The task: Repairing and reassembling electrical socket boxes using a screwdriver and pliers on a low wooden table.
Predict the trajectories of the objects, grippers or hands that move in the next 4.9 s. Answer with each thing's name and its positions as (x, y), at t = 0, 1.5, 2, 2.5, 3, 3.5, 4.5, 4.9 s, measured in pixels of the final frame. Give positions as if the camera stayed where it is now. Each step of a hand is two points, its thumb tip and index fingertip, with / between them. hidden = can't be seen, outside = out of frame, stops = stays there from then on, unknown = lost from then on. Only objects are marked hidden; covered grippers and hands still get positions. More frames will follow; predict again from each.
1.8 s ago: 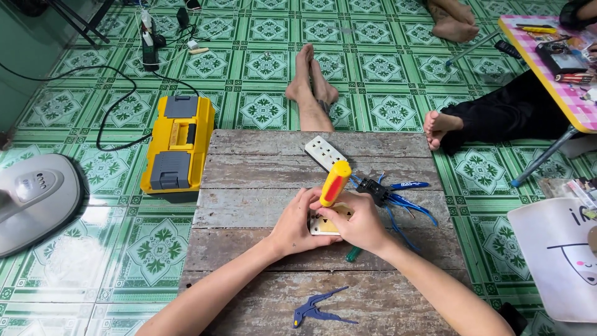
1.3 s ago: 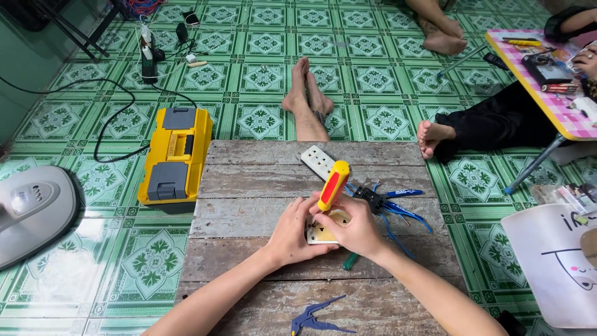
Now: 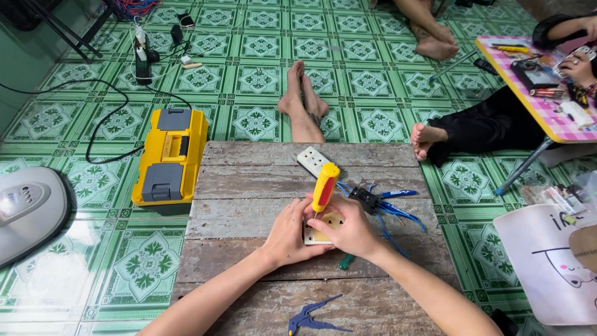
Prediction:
yellow and red screwdriver: (323, 194) (389, 203) (375, 208) (374, 202) (369, 204) (379, 207) (373, 206) (377, 210)
left hand: (328, 247)/(314, 197) (330, 249)/(319, 206) stops
right hand: (314, 221)/(309, 201) (370, 215)/(373, 198) (358, 220)/(368, 209) (358, 222)/(362, 200) (353, 223)/(359, 201) (360, 222)/(358, 214) stops

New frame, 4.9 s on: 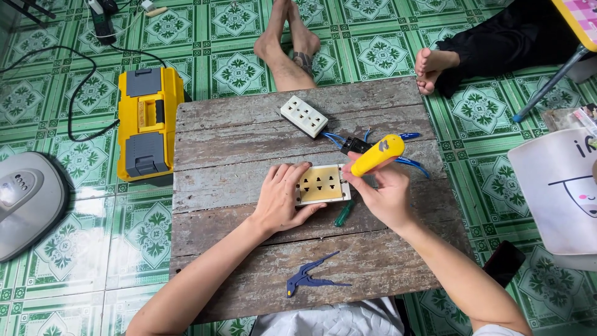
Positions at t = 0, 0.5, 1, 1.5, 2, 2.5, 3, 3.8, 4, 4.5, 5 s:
yellow and red screwdriver: (369, 161) (375, 163) (362, 176) (361, 170) (373, 158) (378, 168) (381, 174) (336, 158) (317, 160) (304, 154) (310, 151)
yellowed socket faceplate: (320, 184) (320, 184) (318, 184) (323, 190) (323, 190) (322, 188) (321, 186) (315, 188) (310, 192) stops
left hand: (325, 206)/(306, 164) (324, 206)/(305, 164) (323, 206)/(306, 165) (325, 213)/(312, 171) (325, 213)/(310, 170) (325, 211)/(307, 169) (324, 207)/(306, 167) (319, 209)/(296, 156) stops
right hand: (347, 176)/(347, 168) (352, 173)/(358, 158) (349, 181)/(352, 166) (349, 182)/(351, 172) (352, 179)/(350, 166) (349, 177)/(353, 173) (354, 178)/(358, 172) (316, 178)/(319, 164) (300, 179)/(304, 163) (297, 177)/(296, 157) (299, 178)/(297, 152)

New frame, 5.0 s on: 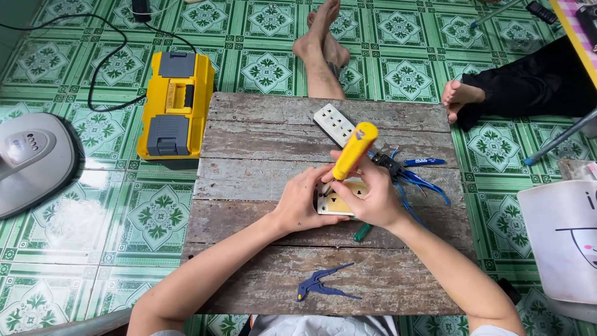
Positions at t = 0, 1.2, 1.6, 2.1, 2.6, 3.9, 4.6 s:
yellow and red screwdriver: (348, 160) (364, 170) (426, 181) (439, 188) (441, 178) (435, 174) (422, 196)
yellowed socket faceplate: (340, 200) (339, 198) (312, 158) (300, 148) (298, 149) (303, 152) (304, 152)
cream plastic socket back box: hidden (347, 215) (343, 202) (343, 202) (343, 202) (343, 202) (348, 205)
left hand: (341, 218)/(332, 165) (338, 214)/(330, 162) (315, 177)/(299, 136) (303, 166)/(286, 126) (299, 166)/(285, 127) (304, 173)/(288, 128) (332, 224)/(343, 188)
right hand: (333, 185)/(335, 159) (341, 184)/(339, 165) (388, 189)/(396, 170) (408, 200)/(416, 180) (411, 191)/(430, 164) (408, 189)/(425, 161) (391, 207)/(399, 187)

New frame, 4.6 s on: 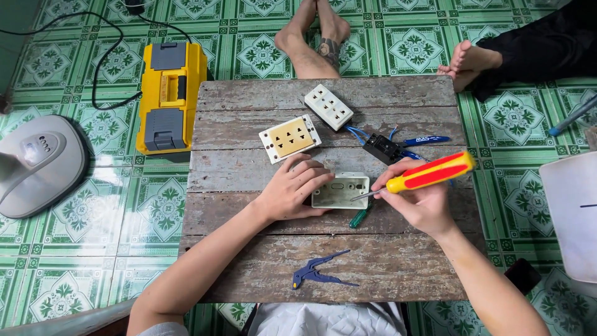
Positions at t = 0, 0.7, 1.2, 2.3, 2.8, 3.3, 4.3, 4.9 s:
yellow and red screwdriver: (415, 178) (406, 227) (377, 237) (440, 213) (423, 206) (403, 212) (393, 224) (396, 220)
yellowed socket faceplate: (290, 138) (290, 138) (290, 138) (294, 138) (308, 153) (316, 160) (337, 203) (338, 202)
cream plastic socket back box: (340, 191) (340, 189) (339, 186) (349, 180) stops
left hand: (325, 211)/(332, 173) (323, 210)/(332, 175) (324, 208)/(330, 177) (295, 160)/(285, 125) (305, 169)/(289, 135) (312, 179)/(302, 151) (330, 220)/(332, 191) (328, 216)/(332, 192)
right hand: (383, 191)/(390, 169) (378, 215)/(376, 195) (354, 220)/(354, 211) (430, 196)/(420, 196) (399, 190)/(399, 193) (374, 192)/(379, 189) (361, 225)/(364, 207) (366, 216)/(370, 198)

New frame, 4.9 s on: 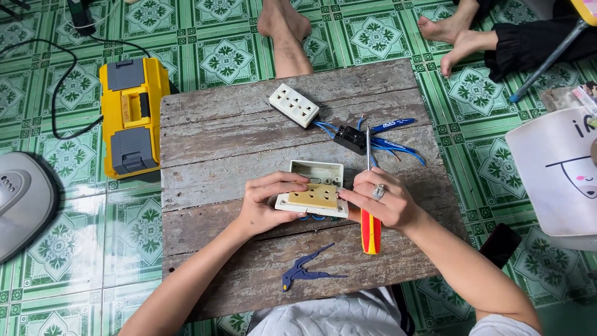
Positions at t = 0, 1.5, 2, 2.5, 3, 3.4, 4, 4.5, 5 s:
yellow and red screwdriver: (370, 208) (374, 197) (371, 196) (371, 203) (364, 231) (385, 224) (420, 213) (376, 206) (350, 200)
yellowed socket faceplate: (312, 199) (322, 185) (319, 183) (294, 170) (257, 142) (281, 157) (301, 182) (306, 186) (306, 185)
cream plastic socket back box: (316, 174) (316, 174) (316, 174) (316, 174) (316, 174) (349, 183) (371, 185) stops
small green screwdriver: (336, 209) (336, 209) (336, 209) (336, 209) (329, 217) (351, 221) (353, 234) stops
left hand: (305, 214)/(306, 189) (297, 194)/(300, 173) (295, 189)/(299, 171) (270, 169)/(267, 157) (235, 146)/(220, 121) (255, 161)/(259, 136) (277, 180)/(289, 155) (312, 206)/(317, 177) (308, 204)/(310, 193)
right hand: (342, 208)/(342, 190) (351, 188)/(348, 174) (347, 189)/(347, 178) (340, 200)/(349, 189) (336, 241)/(338, 219) (357, 225)/(353, 201) (434, 230)/(412, 193) (382, 220)/(377, 193) (330, 208)/(339, 185)

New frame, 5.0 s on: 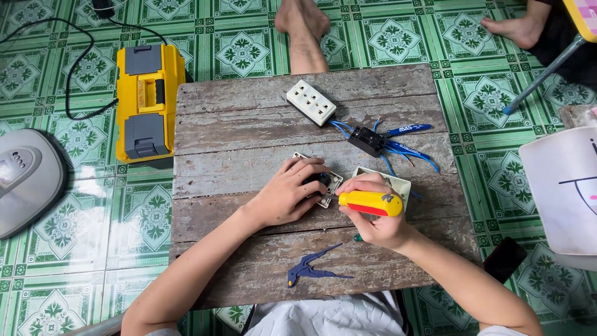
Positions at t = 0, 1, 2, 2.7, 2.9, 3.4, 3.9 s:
yellow and red screwdriver: (364, 202) (340, 192) (340, 191) (346, 198) (345, 192) (349, 193) (353, 194)
left hand: (319, 202)/(321, 192) (327, 208)/(335, 192) (325, 211)/(335, 192) (326, 212)/(337, 190) (327, 211)/(335, 192) (326, 211)/(330, 195) (328, 211)/(329, 197)
right hand: (342, 209)/(354, 186) (337, 202)/(334, 190) (332, 206)/(338, 197) (333, 208)/(335, 190) (335, 202)/(335, 192) (336, 203)/(337, 191) (335, 204)/(337, 184)

